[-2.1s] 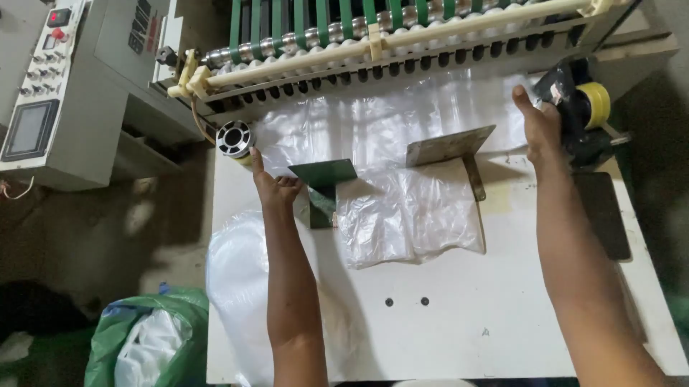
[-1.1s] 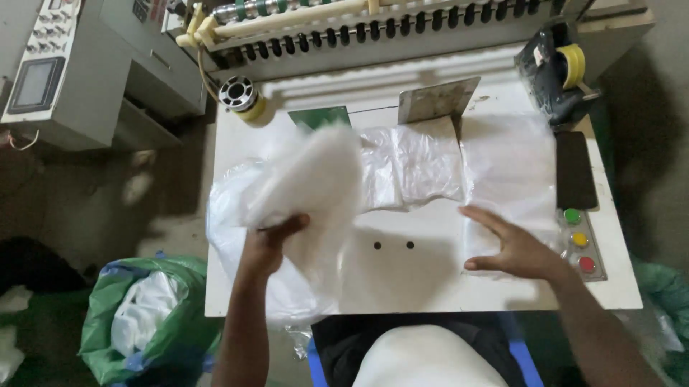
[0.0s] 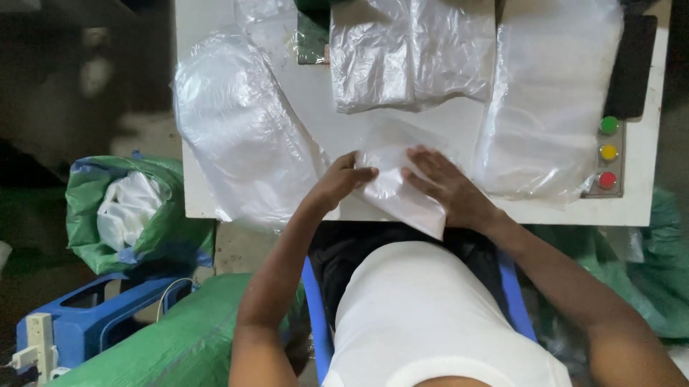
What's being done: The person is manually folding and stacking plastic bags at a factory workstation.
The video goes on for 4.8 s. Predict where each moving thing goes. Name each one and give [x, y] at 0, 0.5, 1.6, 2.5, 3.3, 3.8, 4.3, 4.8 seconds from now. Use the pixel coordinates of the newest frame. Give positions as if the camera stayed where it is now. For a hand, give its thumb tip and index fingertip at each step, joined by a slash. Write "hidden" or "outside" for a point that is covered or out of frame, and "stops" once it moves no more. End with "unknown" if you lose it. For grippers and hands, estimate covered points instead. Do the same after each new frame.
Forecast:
stack of white plastic bags: [404, 177] [410, 183] [537, 157] [444, 176] [414, 163] [394, 168] [395, 165] [400, 165]
clear plastic wrapper bag: hidden hidden [408, 172] [413, 179] [414, 164] [411, 165] [407, 152] [430, 153]
left hand: [382, 170]/[381, 164] [385, 168]/[377, 151] [378, 148]/[407, 145] [388, 174]/[377, 175] [447, 198]/[454, 195] [406, 173]/[417, 155] [382, 155]/[379, 130] [376, 165]/[366, 138]
right hand: [410, 218]/[401, 174] [417, 214]/[427, 179] [544, 156]/[549, 130] [459, 185]/[458, 165] [434, 180]/[433, 174] [400, 159]/[398, 144] [404, 150]/[395, 117] [477, 123]/[474, 99]

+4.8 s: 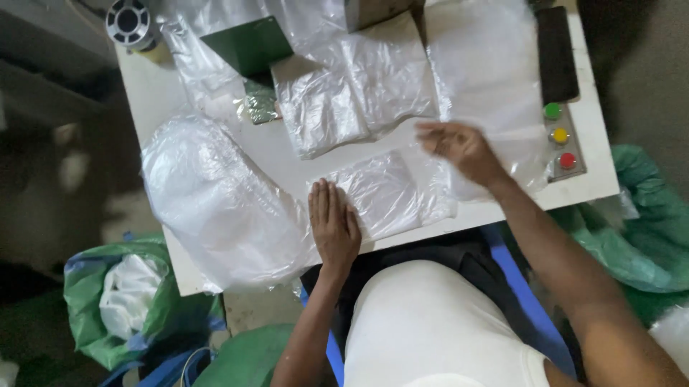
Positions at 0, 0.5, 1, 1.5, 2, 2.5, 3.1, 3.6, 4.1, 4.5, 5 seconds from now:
stack of white plastic bags: [487, 86] [487, 86] [480, 109] [513, 118] [485, 322] [429, 291] [390, 308] [332, 232] [338, 209] [342, 207] [355, 227]
left hand: [349, 206]/[333, 184] [356, 211]/[342, 195] [352, 215]/[337, 198] [427, 185]/[369, 138] [408, 261]/[440, 236] [393, 277]/[370, 302] [378, 259]/[416, 265] [342, 244]/[341, 215] [336, 231]/[319, 199] [366, 200]/[323, 180] [365, 222]/[325, 195]
right hand: [430, 145]/[421, 124] [498, 108]/[547, 93] [493, 90]/[506, 99] [478, 89]/[516, 53] [537, 319]/[468, 320] [497, 323]/[416, 267] [438, 313]/[409, 269] [411, 208]/[399, 198] [326, 230]/[318, 192] [415, 182]/[436, 160] [406, 214]/[400, 193]

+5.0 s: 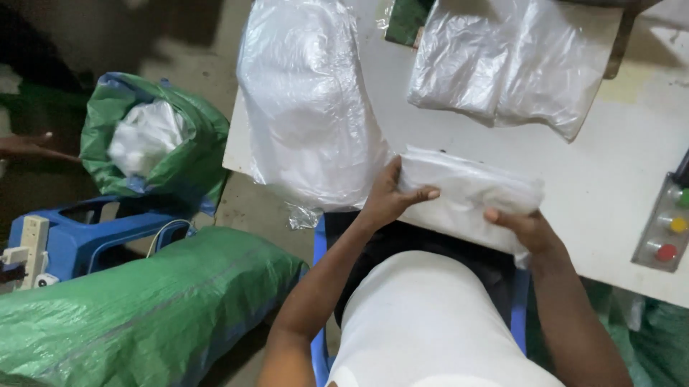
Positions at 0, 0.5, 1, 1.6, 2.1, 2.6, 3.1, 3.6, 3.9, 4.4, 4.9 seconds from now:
stack of white plastic bags: [468, 199] [473, 203] [651, 211] [544, 222] [481, 218] [505, 185] [497, 165] [501, 180] [497, 179] [471, 217] [480, 221]
clear plastic wrapper bag: hidden hidden [489, 184] [472, 176] [451, 202] [473, 158] [492, 162] [512, 182] [518, 187] [481, 201] [480, 221]
left hand: [441, 197]/[413, 150] [298, 131]/[294, 137] [465, 169]/[464, 158] [432, 142]/[431, 155] [440, 170]/[452, 145] [466, 197]/[484, 193] [526, 261]/[525, 255] [488, 246]/[492, 211] [468, 176]/[480, 142] [450, 219]/[443, 216] [487, 191]/[483, 159]
right hand: [476, 211]/[480, 189] [497, 225]/[487, 199] [648, 231]/[670, 232] [563, 243]/[570, 203] [524, 230]/[512, 204] [515, 196]/[511, 192] [519, 183]/[508, 179] [588, 170]/[601, 159] [450, 172]/[476, 135] [478, 212]/[476, 194] [514, 193]/[518, 184]

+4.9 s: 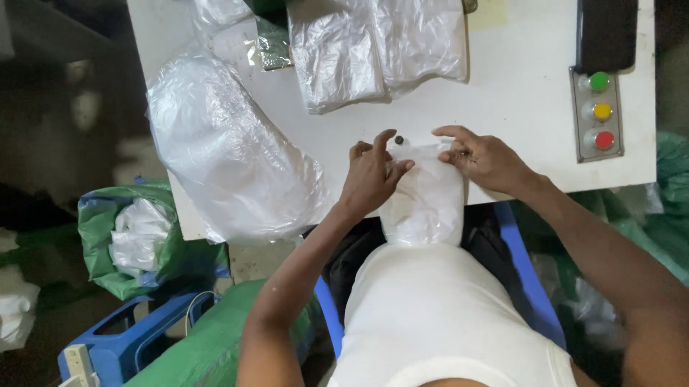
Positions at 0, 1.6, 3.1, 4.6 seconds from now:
stack of white plastic bags: [423, 196] [383, 148] [336, 54] hidden
clear plastic wrapper bag: [423, 196] [383, 148] [336, 54] hidden
stack of white plastic bags: hidden hidden outside [233, 77]
left hand: [416, 166]/[400, 140] [409, 164]/[406, 162] [309, 81]/[272, 70] [249, 108]/[229, 91]
right hand: [440, 158]/[443, 148] [626, 1]/[631, 2] [424, 39]/[442, 6] [461, 141]/[457, 76]

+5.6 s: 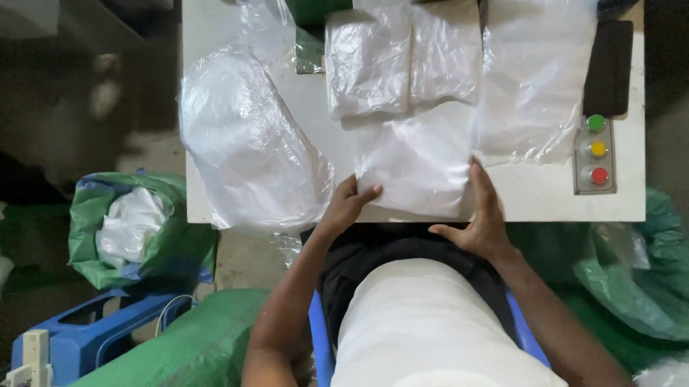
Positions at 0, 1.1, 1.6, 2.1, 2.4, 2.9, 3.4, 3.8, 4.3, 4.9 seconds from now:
stack of white plastic bags: [415, 161] [417, 203] [494, 163] [447, 192] [478, 182] [428, 207] [443, 178] [416, 182] [402, 178] [415, 173]
clear plastic wrapper bag: hidden hidden [393, 173] [414, 189] [410, 187] [403, 187] [416, 159] [410, 178] [420, 185] [424, 172]
left hand: [380, 192]/[376, 189] [269, 182]/[253, 185] [366, 155]/[374, 161] [387, 197]/[376, 180] [375, 192]/[377, 192] [392, 198]/[382, 196] [416, 200]/[427, 184] [451, 206]/[455, 200] [423, 186]/[429, 160] [410, 181]/[399, 155]
right hand: [434, 219]/[464, 184] [423, 201]/[420, 194] [505, 177]/[514, 163] [453, 221]/[446, 192] [488, 195]/[491, 182] [433, 220]/[434, 198] [460, 187]/[456, 167] [438, 170]/[434, 176] [418, 195]/[406, 155] [530, 35]/[586, 9]

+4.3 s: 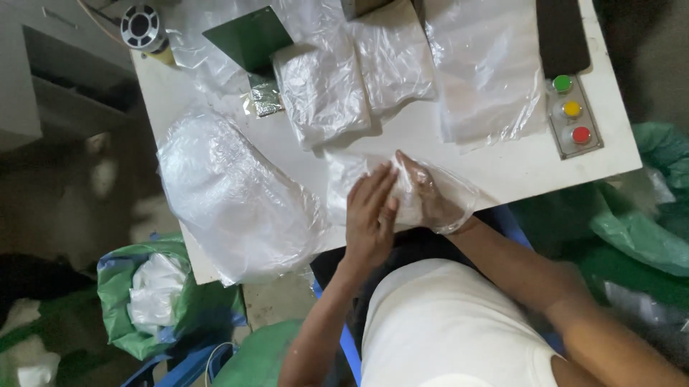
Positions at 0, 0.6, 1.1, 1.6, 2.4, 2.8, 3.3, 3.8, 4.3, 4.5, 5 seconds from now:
stack of white plastic bags: [487, 65] [486, 59] [477, 8] [425, 263] [402, 282] [384, 225] [353, 201] [367, 188] [369, 193] [372, 199] [383, 235]
clear plastic wrapper bag: [401, 193] [400, 182] [385, 181] [385, 181] [385, 181] [385, 181] [385, 181] [428, 174] [385, 188] [385, 194] [395, 233]
left hand: [397, 201]/[399, 172] [390, 193]/[371, 173] [419, 177]/[337, 150] [411, 286]/[420, 270] [369, 239]/[411, 248] [367, 226]/[360, 206] [373, 190]/[358, 167] [379, 186]/[339, 164] [374, 185]/[330, 168] [375, 187]/[328, 168] [286, 221]/[279, 219]
right hand: [405, 201]/[385, 163] [473, 16]/outside [482, 86]/[514, 17] [502, 276]/[457, 203] [437, 271]/[424, 246] [430, 206]/[426, 184] [342, 215]/[334, 186] [428, 174]/[461, 132] [399, 183]/[404, 165] [392, 180]/[385, 173] [411, 219]/[406, 205]

